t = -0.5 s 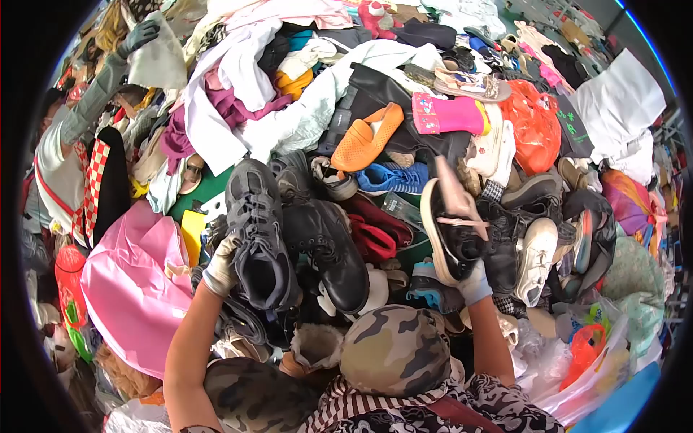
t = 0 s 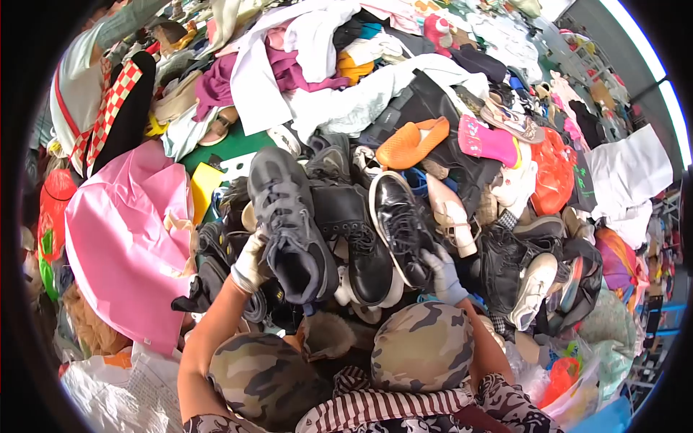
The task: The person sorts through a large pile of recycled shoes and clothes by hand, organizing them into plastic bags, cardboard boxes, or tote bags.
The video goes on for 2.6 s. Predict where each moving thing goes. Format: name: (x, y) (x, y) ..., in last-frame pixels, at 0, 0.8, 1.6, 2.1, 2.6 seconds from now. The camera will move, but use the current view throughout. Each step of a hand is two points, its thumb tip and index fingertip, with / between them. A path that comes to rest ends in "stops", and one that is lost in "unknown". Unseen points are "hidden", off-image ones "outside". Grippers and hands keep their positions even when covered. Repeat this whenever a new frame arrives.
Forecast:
dark gray lace-up sneaker: (290, 225) (288, 235) (296, 232) (300, 239) (304, 235)
black sneaker with white sole: (401, 229) (410, 210) hidden hidden hidden
left hand: (267, 228)/(286, 216) (295, 270)/(298, 238) (311, 284)/(303, 241) (306, 286)/(304, 252) (305, 283)/(302, 251)
right hand: (429, 253)/(427, 244) (377, 242)/(378, 243) (390, 218)/(389, 230) (400, 203)/(398, 219) (406, 200)/(401, 214)

